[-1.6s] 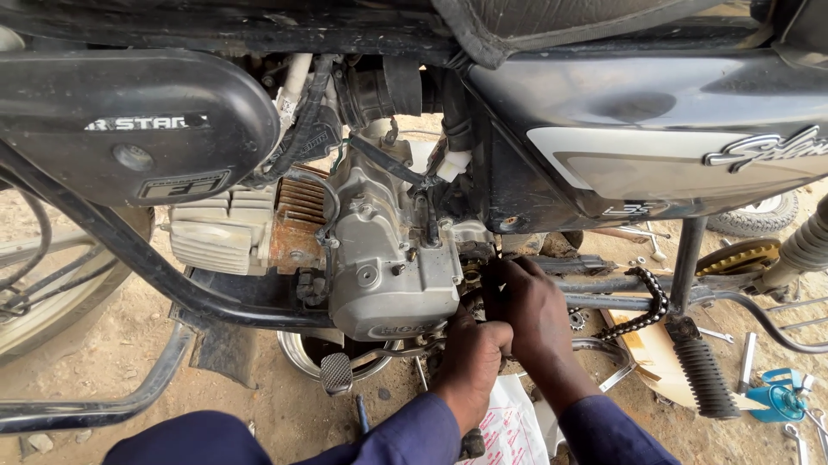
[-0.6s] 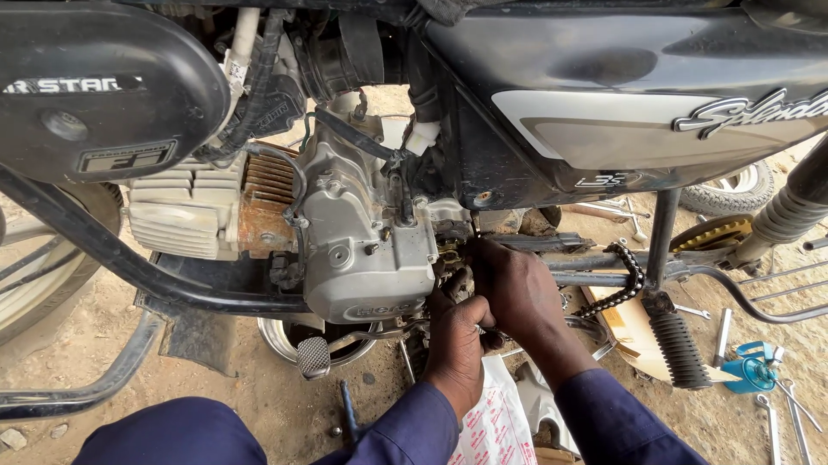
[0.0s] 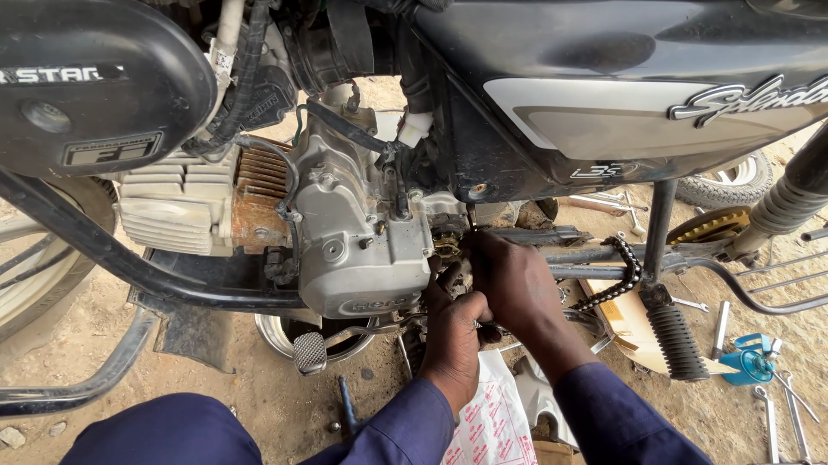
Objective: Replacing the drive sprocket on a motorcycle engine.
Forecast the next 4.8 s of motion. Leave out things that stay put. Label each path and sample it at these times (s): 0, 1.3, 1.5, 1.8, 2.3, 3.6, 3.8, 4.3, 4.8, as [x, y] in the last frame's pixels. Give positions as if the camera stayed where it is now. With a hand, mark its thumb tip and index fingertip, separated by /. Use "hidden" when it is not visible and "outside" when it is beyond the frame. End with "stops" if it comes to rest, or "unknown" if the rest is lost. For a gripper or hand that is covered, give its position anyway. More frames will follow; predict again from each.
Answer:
left hand: [483, 304]/[459, 263] [434, 438]/[432, 433] [442, 446]/[437, 435] [443, 450]/[442, 438] [439, 427]/[436, 435] [519, 447]/[497, 444] [503, 381]/[499, 386] [439, 319]/[436, 307] [434, 300]/[433, 290]
right hand: [475, 257]/[469, 238] [564, 242]/[590, 236] [562, 244]/[585, 234] [562, 244]/[585, 236] [564, 243]/[587, 233] [549, 298]/[553, 272] [528, 335]/[521, 322] [454, 332]/[451, 308] [441, 312]/[445, 295]

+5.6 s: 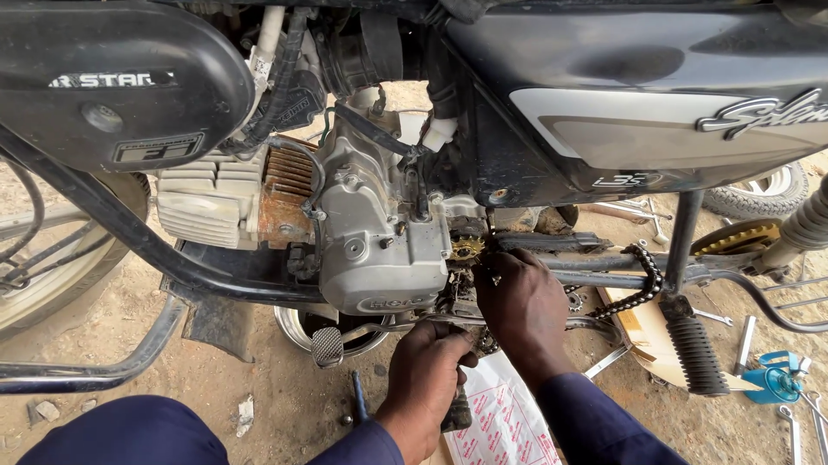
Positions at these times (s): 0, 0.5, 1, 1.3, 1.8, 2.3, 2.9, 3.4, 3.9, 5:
left hand: [468, 335]/[470, 343] [465, 334]/[468, 348] [465, 336]/[468, 349] [463, 336]/[468, 347] [465, 335]/[467, 345] [464, 337]/[468, 346] [467, 334]/[467, 345] [462, 338]/[466, 344] [463, 336]/[467, 344] [448, 351]/[460, 346]
right hand: [478, 265]/[483, 261] [472, 260]/[477, 257] [467, 258]/[476, 270] [465, 266]/[472, 263] [468, 263]/[473, 269] [467, 264]/[477, 276] [467, 264]/[481, 268] [466, 264]/[487, 263] [470, 261]/[484, 263] [473, 262]/[483, 280]

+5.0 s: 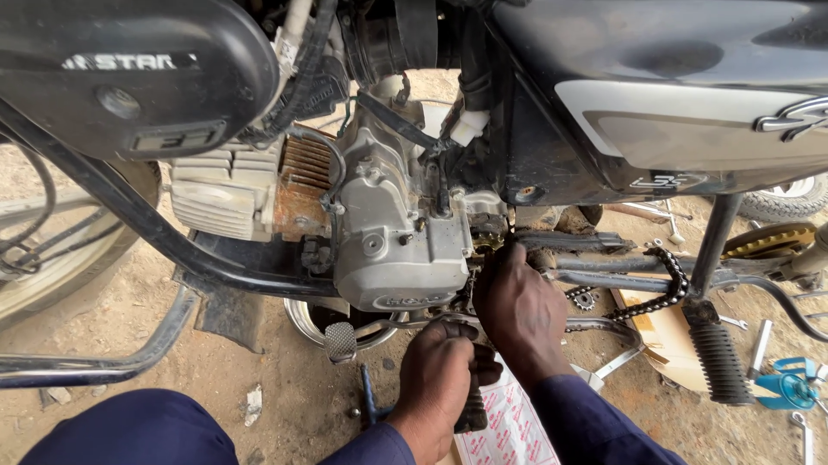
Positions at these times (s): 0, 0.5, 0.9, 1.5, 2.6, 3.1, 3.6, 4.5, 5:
left hand: [470, 351]/[481, 346] [466, 322]/[478, 326] [458, 316]/[469, 324] [456, 309]/[470, 320] [461, 343]/[478, 351] [460, 340]/[478, 353] stops
right hand: [495, 260]/[505, 279] [498, 255]/[509, 264] [477, 329]/[473, 318] [474, 341]/[470, 321] [478, 254]/[484, 248] [481, 251]/[486, 262] [479, 252]/[483, 270] stops

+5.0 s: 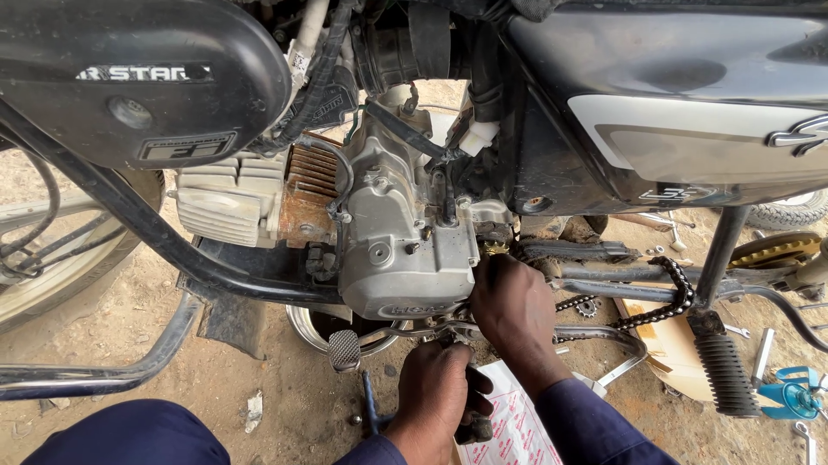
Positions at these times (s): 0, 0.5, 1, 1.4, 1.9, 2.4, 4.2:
left hand: [464, 349]/[479, 370] [464, 348]/[477, 367] [462, 340]/[476, 356] [463, 333]/[475, 348] [465, 336]/[476, 348] [466, 331]/[479, 344] outside/[608, 450]
right hand: [484, 263]/[490, 282] [481, 261]/[492, 274] [480, 267]/[484, 266] [477, 260]/[485, 263] [478, 259]/[484, 267] [473, 253]/[483, 263] [657, 330]/[681, 363]

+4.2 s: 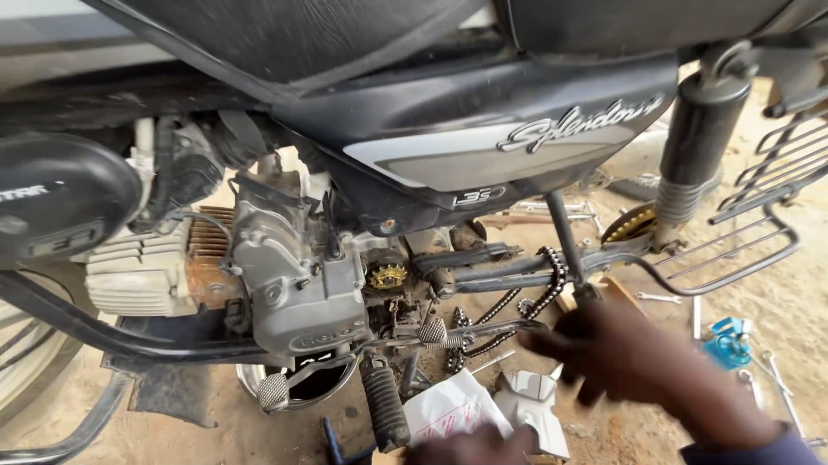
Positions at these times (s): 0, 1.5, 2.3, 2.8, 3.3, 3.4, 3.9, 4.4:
green-handled screwdriver: hidden [481, 293] [502, 292] [493, 309] [482, 294] [480, 292] [488, 278] [453, 289]
left hand: outside/[510, 446] [458, 417]/[442, 414] [457, 413]/[440, 418] [457, 411]/[441, 415] [459, 412]/[439, 415] [460, 414]/[439, 415] [460, 403]/[446, 401] [454, 385]/[438, 402]
right hand: [525, 332]/[559, 355] [493, 321]/[492, 300] [507, 311]/[504, 291] [474, 312]/[486, 294] [490, 316]/[485, 284] [488, 315]/[484, 283] [496, 305]/[487, 272] [465, 316]/[457, 286]

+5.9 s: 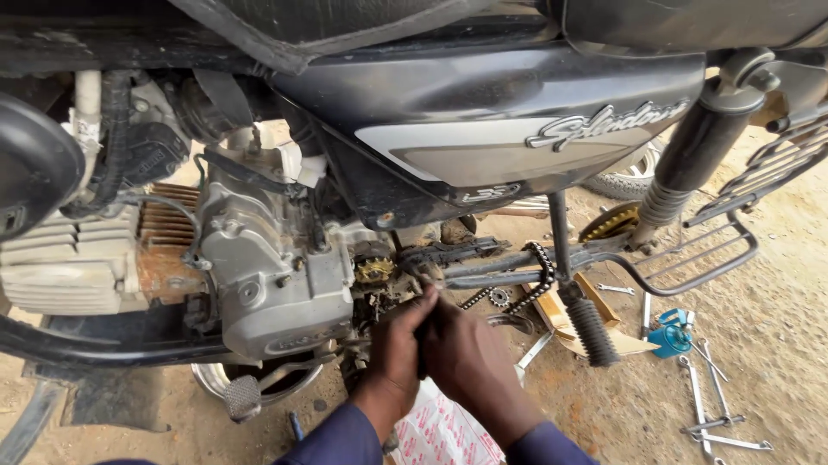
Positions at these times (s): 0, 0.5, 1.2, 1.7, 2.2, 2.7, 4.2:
green-handled screwdriver: [426, 288] [418, 288] [419, 292] [421, 286] [431, 291] [420, 290] [537, 223]
left hand: [427, 291]/[444, 306] [417, 291]/[440, 299] [409, 293]/[431, 304] [417, 294]/[435, 310] [428, 298]/[437, 313] [420, 299]/[429, 313] [428, 302]/[412, 314]
right hand: [429, 319]/[431, 320] [434, 339]/[429, 324] [423, 339]/[418, 318] [425, 329]/[426, 321] [429, 337]/[437, 338] [424, 323]/[428, 322] [560, 198]/[570, 201]

